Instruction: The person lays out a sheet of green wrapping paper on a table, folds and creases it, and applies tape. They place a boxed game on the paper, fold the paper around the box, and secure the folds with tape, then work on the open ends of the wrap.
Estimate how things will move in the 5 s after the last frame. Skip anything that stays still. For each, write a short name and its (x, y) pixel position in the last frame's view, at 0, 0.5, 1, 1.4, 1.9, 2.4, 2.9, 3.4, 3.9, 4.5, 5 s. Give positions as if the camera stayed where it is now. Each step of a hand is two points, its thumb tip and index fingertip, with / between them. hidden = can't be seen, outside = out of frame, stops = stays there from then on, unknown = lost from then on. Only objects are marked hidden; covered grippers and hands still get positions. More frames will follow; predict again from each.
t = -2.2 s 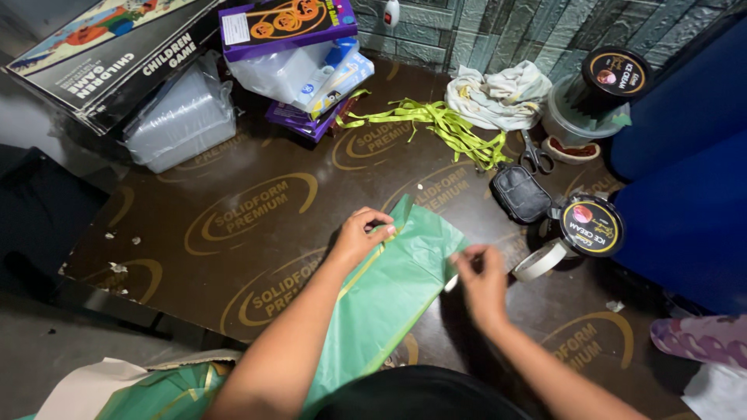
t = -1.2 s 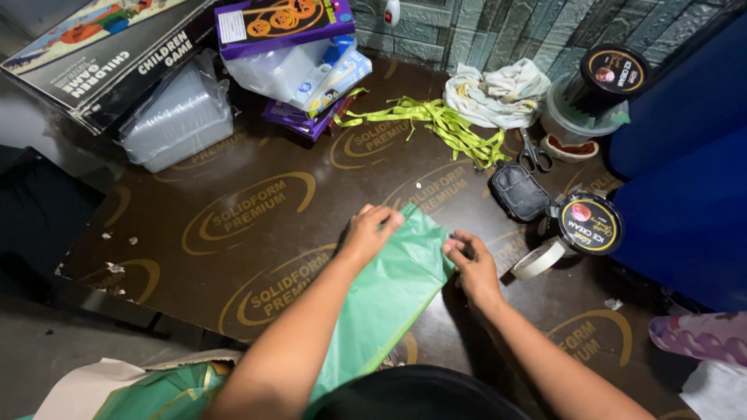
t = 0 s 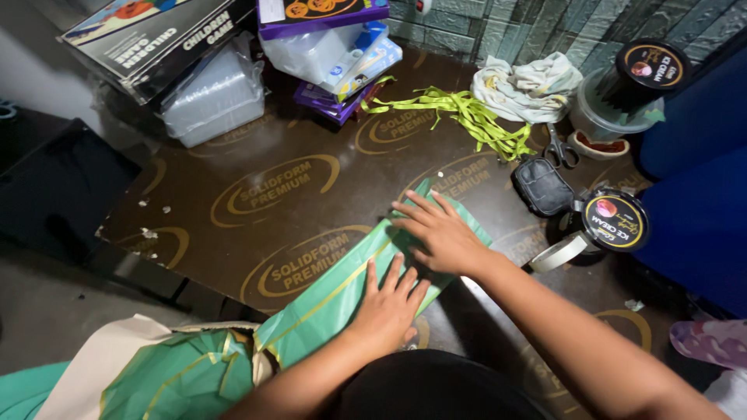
box wrapped in green paper with gold stripes: (362, 283) (379, 252) (411, 230) (423, 228) (428, 196) (423, 193) stops
left hand: (414, 336)/(426, 279) (400, 284)/(437, 260) (386, 243)/(364, 222) (401, 243)/(377, 205) (418, 241)/(411, 213) (398, 270)/(399, 240) (425, 297)/(440, 260) (428, 281)/(447, 260) (428, 286)/(450, 265) (434, 287)/(453, 270) (447, 295)/(454, 271)
right hand: (418, 254)/(396, 222) (414, 222)/(419, 191) (446, 233)/(470, 221) (451, 242)/(478, 232) (462, 201)/(472, 209) (453, 251)/(477, 230) (444, 297)/(465, 250) (463, 292)/(454, 279) (460, 293)/(466, 292) (476, 276)/(476, 286) (471, 269)/(478, 278)

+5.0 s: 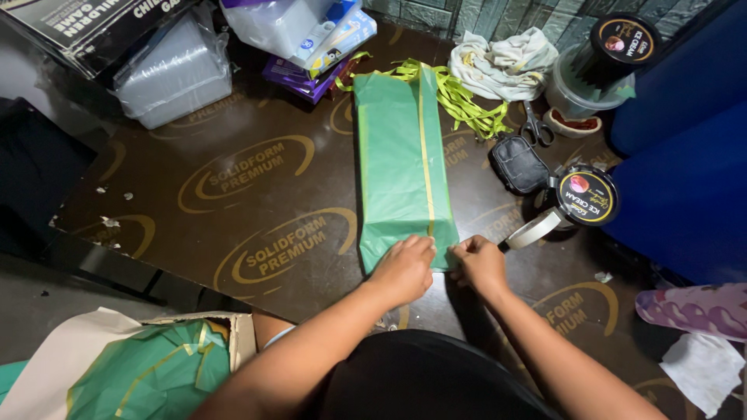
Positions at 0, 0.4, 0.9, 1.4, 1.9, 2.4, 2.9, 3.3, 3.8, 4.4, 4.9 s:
left hand: (429, 271)/(435, 247) (440, 279)/(438, 245) (431, 240)/(425, 237) (435, 249)/(430, 246) (428, 234)/(424, 232) (420, 230)/(416, 235) (417, 228)/(412, 238) (413, 230)/(410, 236) (372, 236)/(359, 241) (375, 240)/(364, 243) (368, 229)/(357, 231)
right hand: (452, 245)/(458, 253) (443, 245)/(448, 252) (460, 239)/(459, 229) (447, 245)/(439, 235) (440, 233)/(439, 227) (435, 254)/(434, 231) (438, 259)/(428, 231) (433, 264)/(418, 234) (425, 263)/(401, 234) (415, 258)/(380, 239) (412, 255)/(373, 229)

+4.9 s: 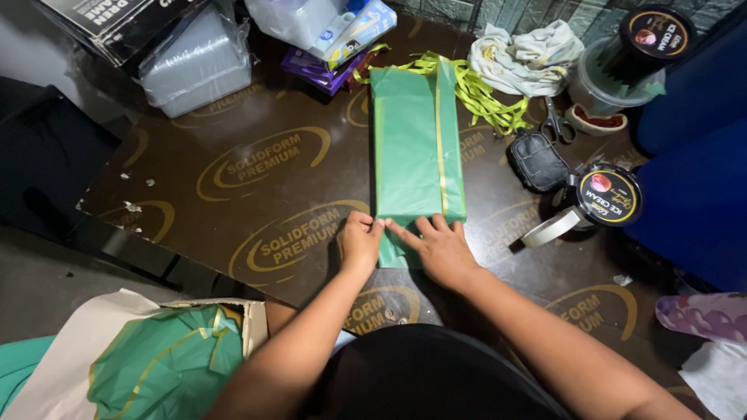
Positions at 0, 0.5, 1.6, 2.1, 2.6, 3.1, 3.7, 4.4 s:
left hand: (382, 221)/(371, 224) (378, 229)/(369, 230) (399, 230)/(402, 226) (400, 253)/(405, 227) (404, 247)/(410, 222) (405, 249)/(413, 225) (410, 254)/(420, 230) (417, 269)/(428, 237)
right hand: (425, 249)/(388, 221) (426, 254)/(390, 224) (433, 269)/(415, 234) (420, 258)/(420, 222) (441, 263)/(432, 234) (440, 258)/(432, 232) (438, 257)/(432, 237) (444, 270)/(422, 249)

